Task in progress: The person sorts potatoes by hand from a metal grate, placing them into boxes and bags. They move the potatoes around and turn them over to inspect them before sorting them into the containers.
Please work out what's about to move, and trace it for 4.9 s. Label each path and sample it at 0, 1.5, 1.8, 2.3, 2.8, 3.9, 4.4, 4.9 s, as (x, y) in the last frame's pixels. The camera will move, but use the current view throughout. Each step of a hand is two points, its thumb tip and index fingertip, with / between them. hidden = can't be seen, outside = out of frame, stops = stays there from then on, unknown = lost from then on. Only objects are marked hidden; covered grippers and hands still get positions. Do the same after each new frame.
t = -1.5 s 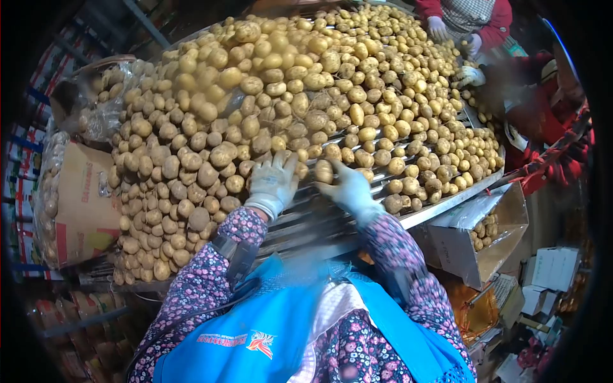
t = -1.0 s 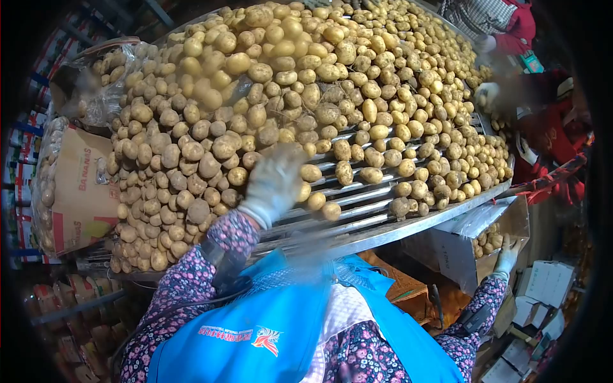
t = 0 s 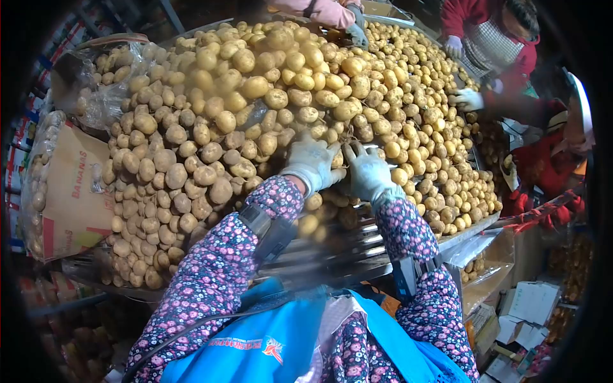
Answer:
handful of muddy potatoes: hidden (411, 209) (405, 224) (400, 234) (410, 239) (395, 227) (428, 241) (451, 251)
left hand: (339, 174)/(332, 146) (328, 173)/(340, 168) (345, 218)/(345, 196) (338, 199)/(349, 201) (298, 221)/(285, 198) (392, 181)/(401, 185) (435, 202)/(437, 204) (459, 205)/(462, 207)
right hand: (341, 185)/(348, 146) (419, 200)/(409, 190) (424, 219)/(401, 203) (422, 219)/(391, 205) (440, 236)/(404, 210) (431, 241)/(404, 216) (449, 248)/(429, 232) (466, 262)/(453, 235)

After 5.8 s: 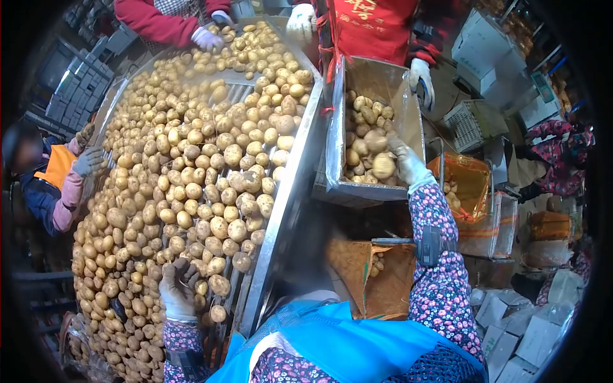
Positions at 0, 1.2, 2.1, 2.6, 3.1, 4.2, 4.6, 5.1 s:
round tan potato: hidden hidden hidden hidden hidden (183, 251) (192, 281) (218, 292)
large speckled yellow potato: hidden hidden hidden hidden hidden hidden (123, 259) (191, 264)
left hand: (167, 265)/(179, 261) outside (189, 328)/(157, 314) (201, 249)/(176, 225) (187, 212)/(174, 189) (117, 217)/(111, 204) (112, 263)/(122, 241) (189, 286)/(188, 269)
right hand: (392, 136)/(386, 136) (220, 318)/(205, 309) (215, 320)/(204, 318) (195, 224)/(182, 220) (203, 139)/(187, 130) (158, 230)/(166, 225) (167, 254)/(170, 255) (197, 260)/(197, 261)

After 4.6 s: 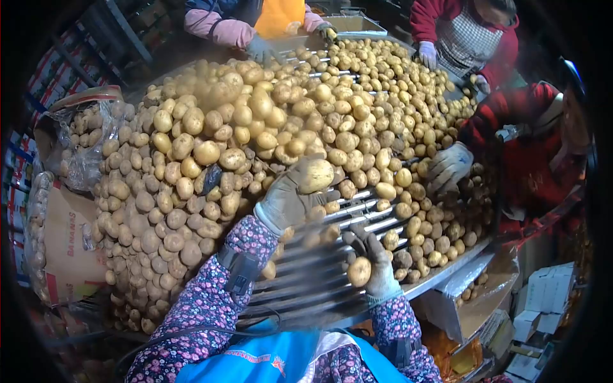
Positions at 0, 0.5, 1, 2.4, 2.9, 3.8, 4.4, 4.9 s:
round tan potato: (359, 272) (377, 303) (460, 364) hidden hidden hidden hidden hidden
large speckled yellow potato: (315, 176) (386, 267) (473, 367) hidden hidden hidden hidden hidden
oval tan potato: hidden hidden hidden hidden hidden (407, 214) (405, 242) (402, 269)
left hand: (305, 166)/(329, 161) (337, 264)/(344, 248) (326, 303)/(342, 286) (206, 141)/(177, 113) (269, 154)/(240, 119) (356, 256)/(370, 236) (299, 300)/(312, 279) (243, 192)/(241, 170)
right hand: (372, 236)/(353, 228) (401, 275)/(383, 266) (473, 366)/(470, 357) (253, 206)/(245, 186) (303, 194)/(306, 179) (426, 219)/(441, 186) (403, 218)/(411, 199) (408, 250)/(399, 241)

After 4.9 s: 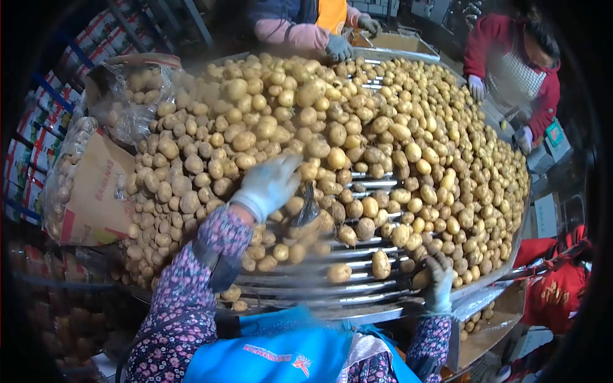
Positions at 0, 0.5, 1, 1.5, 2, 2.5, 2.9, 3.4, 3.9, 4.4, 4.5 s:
large oblong potato: hidden (323, 110) (228, 107) (350, 233) (446, 298) (464, 369) hidden hidden hidden hidden hidden
oval tan potato: (421, 279) (391, 287) (381, 298) (368, 292) (413, 313) (447, 367) (445, 365) hidden hidden hidden hidden
left hand: (298, 173)/(299, 153) (323, 94)/(322, 86) (237, 82)/(227, 75) (352, 202)/(367, 206) (356, 270)/(364, 263) (356, 285)/(360, 280) (355, 283)/(358, 278) (345, 302)/(357, 292) (303, 279)/(306, 265) (348, 257)/(355, 242) (336, 237)/(342, 221)
right hand: (431, 259)/(425, 251) (399, 266)/(393, 258) (382, 275)/(377, 268) (368, 277)/(367, 255) (448, 309)/(434, 291) (462, 376)/(461, 367) (456, 376)/(456, 365) (462, 325)/(459, 317) (389, 235)/(397, 214) (368, 204)/(365, 197) (367, 204)/(365, 199)

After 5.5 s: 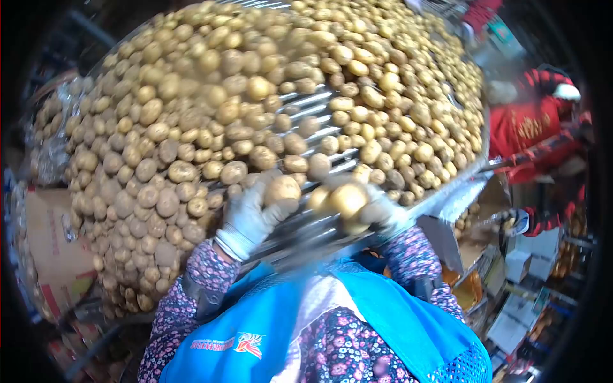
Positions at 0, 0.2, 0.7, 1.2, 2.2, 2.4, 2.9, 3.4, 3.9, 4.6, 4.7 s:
handful of yellow potatoes: (342, 202) (342, 233) (425, 239) hidden hidden hidden hidden hidden hidden hidden hidden
handful of large oval potatoes: hidden hidden hidden hidden (330, 195) (320, 178) (312, 178) (305, 177) (278, 134) (364, 90) (363, 99)
left hand: (293, 203)/(274, 173) (308, 201)/(299, 180) (373, 205)/(368, 183) (357, 190)/(360, 153) (330, 167)/(347, 178) (295, 143)/(340, 164) (283, 155)/(327, 152) (290, 155)/(326, 151) (269, 117)/(281, 104) (292, 103)/(276, 79) (292, 110)/(278, 88)
right hand: (360, 211)/(328, 174) (360, 241)/(316, 207) (439, 254)/(418, 211) (497, 215)/(495, 209) (412, 115)/(421, 97) (387, 129)/(384, 110) (381, 78)/(387, 67) (339, 63)/(335, 49) (328, 61)/(310, 34) (369, 94)/(356, 80) (363, 106)/(351, 89)

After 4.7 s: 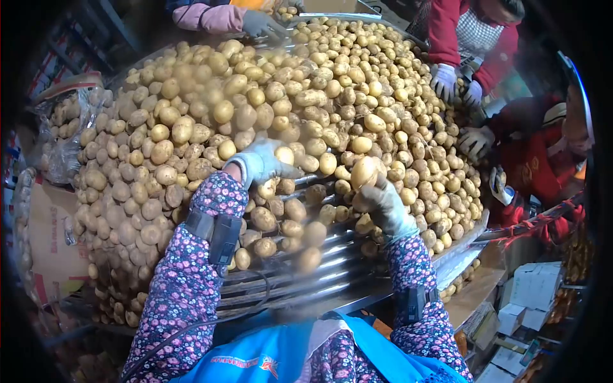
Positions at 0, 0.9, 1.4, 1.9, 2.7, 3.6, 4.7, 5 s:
handful of large oval potatoes: (365, 178) (375, 253) (384, 283) (479, 295) hidden hidden hidden hidden
left hand: (296, 179)/(287, 150) (300, 176)/(295, 170) (395, 271)/(395, 261) (494, 280)/(490, 280) (256, 292)/(247, 265) (368, 227)/(355, 183) (295, 252)/(292, 220) (352, 239)/(359, 217)
right hand: (363, 188)/(356, 165) (378, 261)/(366, 242) (404, 295)/(399, 270) (487, 303)/(485, 295) (366, 297)/(368, 279) (384, 232)/(376, 224) (383, 136)/(378, 116) (409, 122)/(410, 107)

